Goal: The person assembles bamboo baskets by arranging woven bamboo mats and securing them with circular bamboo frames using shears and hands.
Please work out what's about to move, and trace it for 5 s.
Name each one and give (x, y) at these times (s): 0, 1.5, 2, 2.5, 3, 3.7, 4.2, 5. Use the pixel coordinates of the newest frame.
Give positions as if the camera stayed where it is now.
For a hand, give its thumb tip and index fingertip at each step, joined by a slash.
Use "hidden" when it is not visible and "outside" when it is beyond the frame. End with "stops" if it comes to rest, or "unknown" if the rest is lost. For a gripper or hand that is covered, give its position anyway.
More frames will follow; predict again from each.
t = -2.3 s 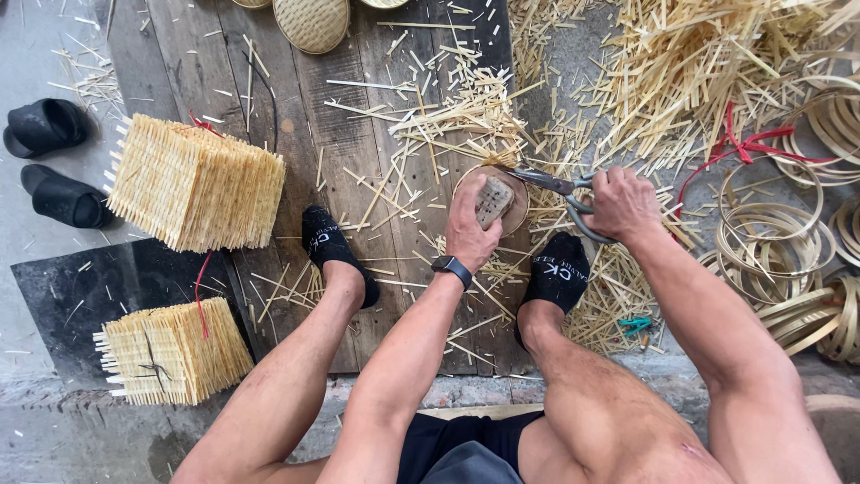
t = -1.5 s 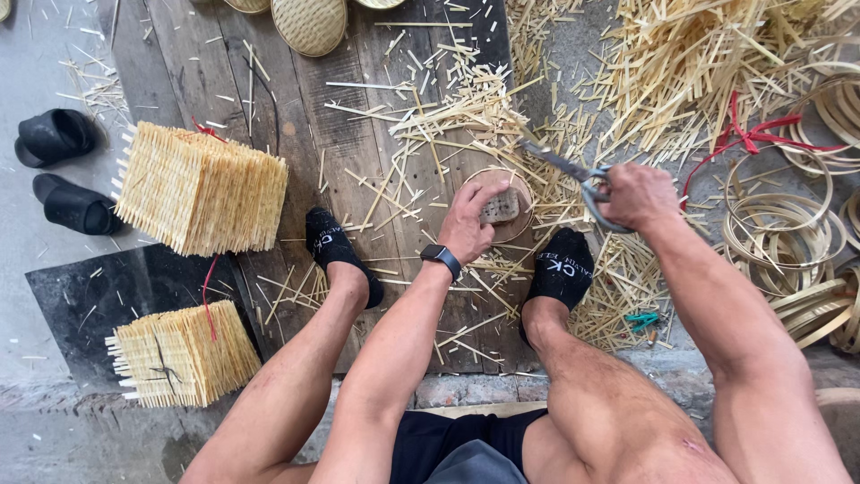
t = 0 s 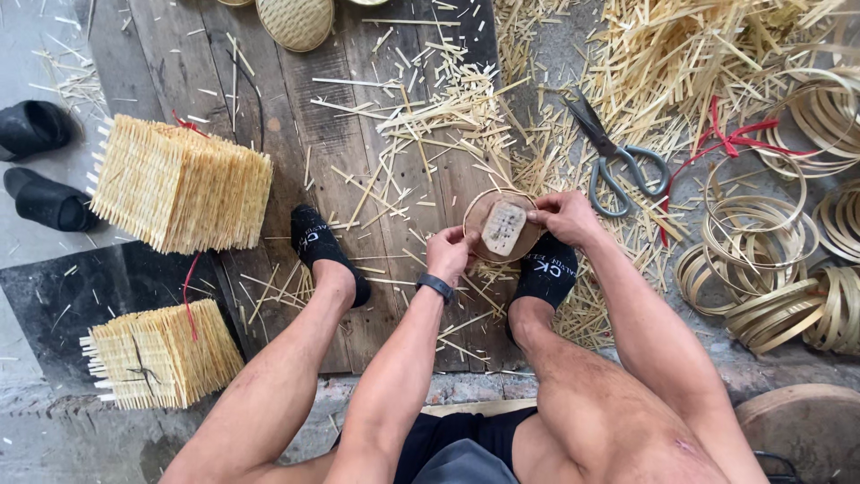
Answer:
round wooden mold with block base: (504, 227) (490, 217) (483, 216) (517, 218) (468, 212) (469, 198) stops
small round woven basket: (489, 196) (480, 200) (470, 193) hidden hidden hidden hidden hidden
small batch of woven bamboo mats: (141, 179) (141, 179) (141, 179) (141, 179) (141, 179) (154, 181) (118, 165) (223, 184)
left hand: (477, 234)/(470, 230) (471, 200)/(463, 183) (451, 182)/(456, 180) (279, 60)/(324, 65) (443, 207)/(436, 191) (161, 205)/(133, 189) (101, 207)/(88, 203) (198, 213)/(163, 210)
right hand: (531, 218)/(534, 211) (474, 240)/(494, 231) (474, 229)/(491, 214) (522, 227)/(519, 222) (484, 210)/(490, 216) (514, 213)/(506, 219) stops

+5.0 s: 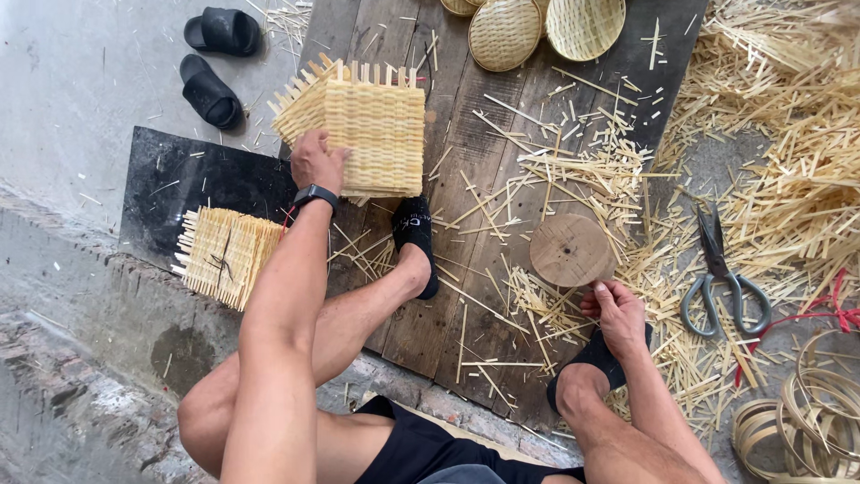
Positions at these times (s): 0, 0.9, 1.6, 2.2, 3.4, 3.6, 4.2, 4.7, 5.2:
square woven bamboo mat: (375, 134) (585, 243) (572, 248) stops
thin bamboo ring: hidden hidden hidden outside (620, 289) (614, 288) (605, 288) (630, 254) (632, 257)
left hand: (348, 151)/(325, 136) (536, 234)/(531, 227) (528, 243)/(526, 235) (523, 237)/(508, 224) (598, 236)/(580, 251) (600, 234)/(585, 250) (581, 227)/(582, 251) (568, 247)/(588, 242) (569, 241)/(594, 241)
right hand: (599, 284)/(589, 285) (654, 261)/(630, 254) (604, 262)/(612, 256) (819, 353)/(848, 358) (679, 269)/(683, 305) (673, 268)/(674, 302) (665, 264)/(638, 281) (692, 279)/(658, 281) (677, 284)/(651, 299)

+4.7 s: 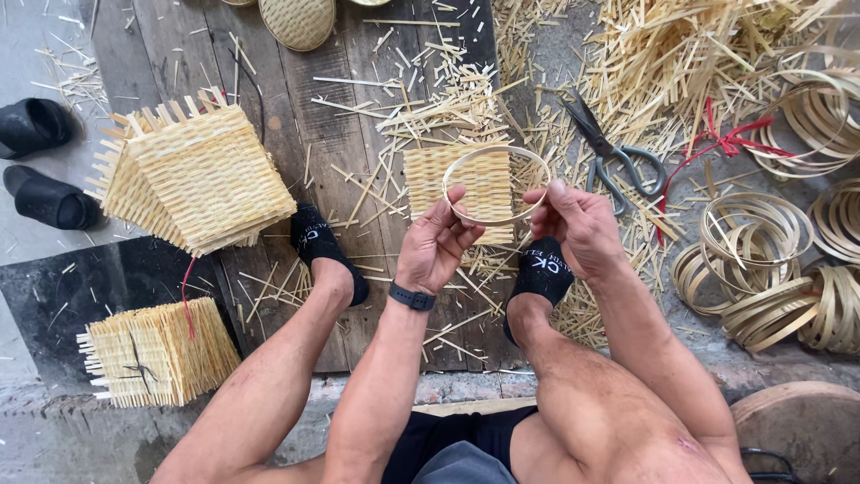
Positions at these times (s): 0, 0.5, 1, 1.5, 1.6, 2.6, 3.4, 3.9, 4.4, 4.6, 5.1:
thin bamboo ring: (496, 186) (497, 188) (492, 272) (496, 280) (496, 280) (474, 236) (461, 198) (460, 194) (463, 196) stops
left hand: (439, 204)/(457, 190) (434, 201)/(459, 188) (460, 210)/(482, 202) (460, 184)/(475, 243) (459, 184)/(474, 244) (423, 185)/(423, 212) (422, 195)/(419, 193) (420, 190)/(418, 183) (426, 194)/(420, 188) stops
right hand: (556, 185)/(530, 200) (543, 197)/(531, 221) (487, 227)/(489, 212) (493, 234)/(493, 231) (491, 234)/(494, 232) (522, 183)/(523, 224) (497, 191)/(501, 179) (498, 184)/(501, 178) (500, 188)/(504, 180) (498, 188)/(504, 179) (498, 192)/(506, 186)

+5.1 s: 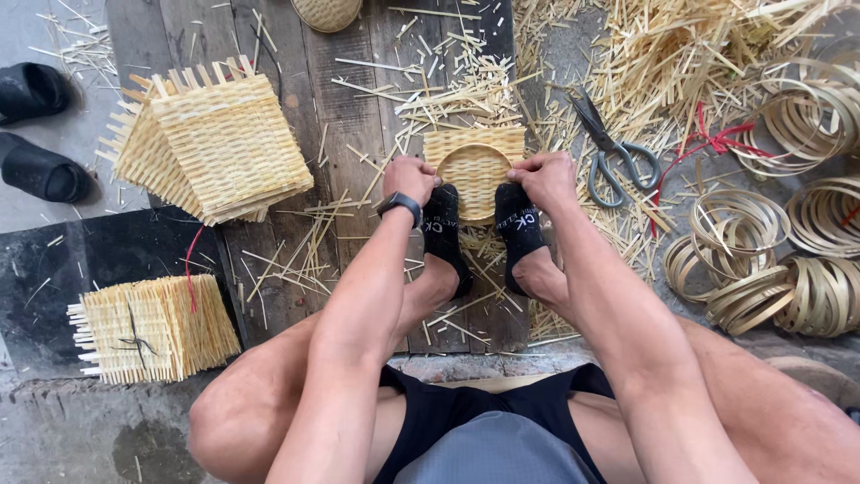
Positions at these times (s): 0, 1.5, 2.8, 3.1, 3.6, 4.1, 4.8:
square woven bamboo mat: (474, 172) (487, 164) (475, 172) (473, 177) (468, 187) (474, 186) (514, 175)
left hand: (435, 177)/(431, 172) (478, 131)/(478, 130) (473, 139)/(469, 141) (474, 146)/(448, 137) (432, 169)/(429, 174) (439, 164)/(438, 164) (446, 217)/(457, 212)
right hand: (510, 171)/(517, 166) (475, 208)/(477, 218) (500, 147)/(508, 165) (476, 115)/(481, 113) (442, 145)/(462, 147) (464, 132)/(473, 132) (615, 204)/(624, 189)

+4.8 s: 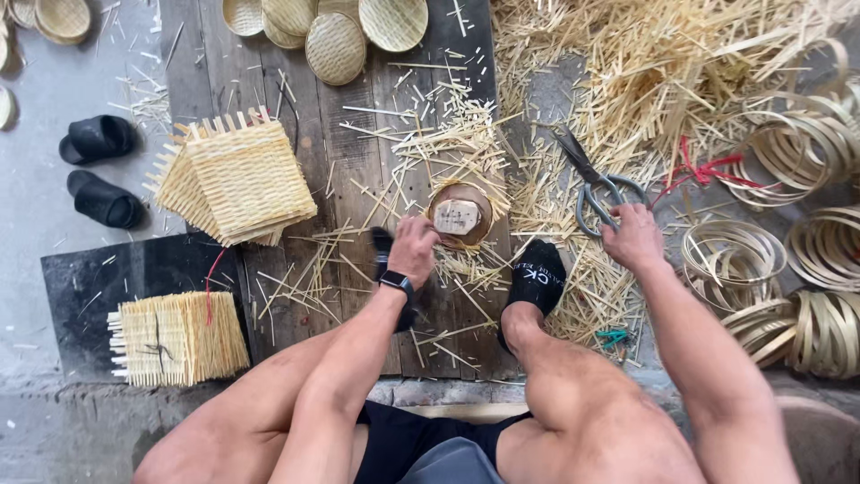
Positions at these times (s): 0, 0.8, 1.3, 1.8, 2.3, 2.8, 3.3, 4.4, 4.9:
large metal shears: (595, 180) (552, 212) (536, 204) (541, 198) (543, 195) (549, 200) (542, 197) (532, 192) (528, 195)
round wooden mold with block base: (460, 215) (466, 197) (465, 195) (471, 195) (481, 199) (483, 202) (480, 199) (474, 201) (479, 206)
square woven bamboo mat: (492, 202) (491, 188) (475, 165) (476, 163) (478, 168) (474, 173) (479, 166) (472, 168) (483, 172)
thin bamboo ring: (460, 212) hidden hidden hidden hidden (484, 203) (480, 199) (473, 200) (477, 205)
left hand: (428, 240)/(437, 236) (472, 219)/(483, 192) (480, 212)/(457, 173) (479, 207)/(459, 172) (480, 213)/(473, 177) (473, 216)/(483, 181) (494, 224)/(486, 183) (488, 220)/(465, 176) (478, 226)/(484, 186)
right hand: (602, 230)/(613, 216) (548, 226)/(580, 229) (553, 209)/(571, 207) (562, 202)/(575, 193) (560, 200)/(577, 193) (568, 210)/(584, 202) (569, 207)/(582, 205) (538, 209)/(568, 191) (540, 210)/(567, 196)

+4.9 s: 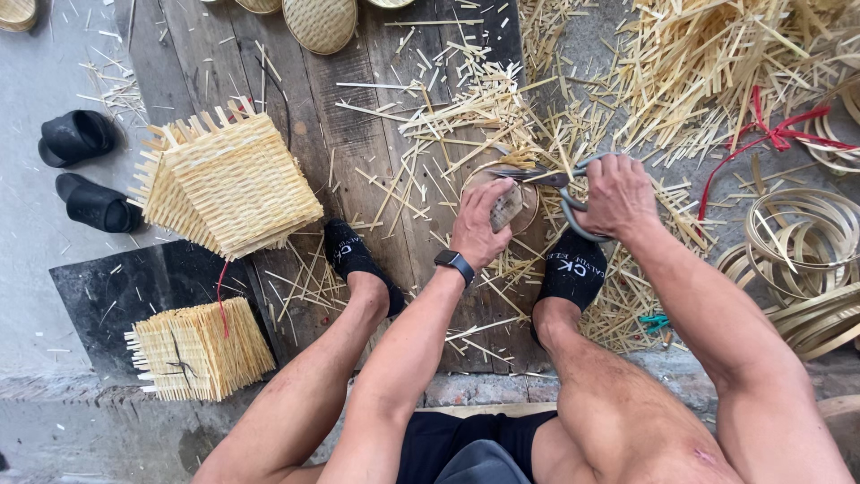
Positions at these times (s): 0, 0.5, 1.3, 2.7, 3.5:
large metal shears: (560, 180) (593, 174) (627, 149) (618, 153) (618, 153)
left hand: (503, 227)/(508, 183) (494, 228)/(513, 188) (490, 188)/(478, 168) (479, 218)/(474, 217) (489, 225)/(488, 210)
right hand: (574, 198)/(607, 179) (610, 188)/(635, 190) (593, 189)/(612, 167) (538, 208)/(544, 210) (538, 210)/(538, 211)

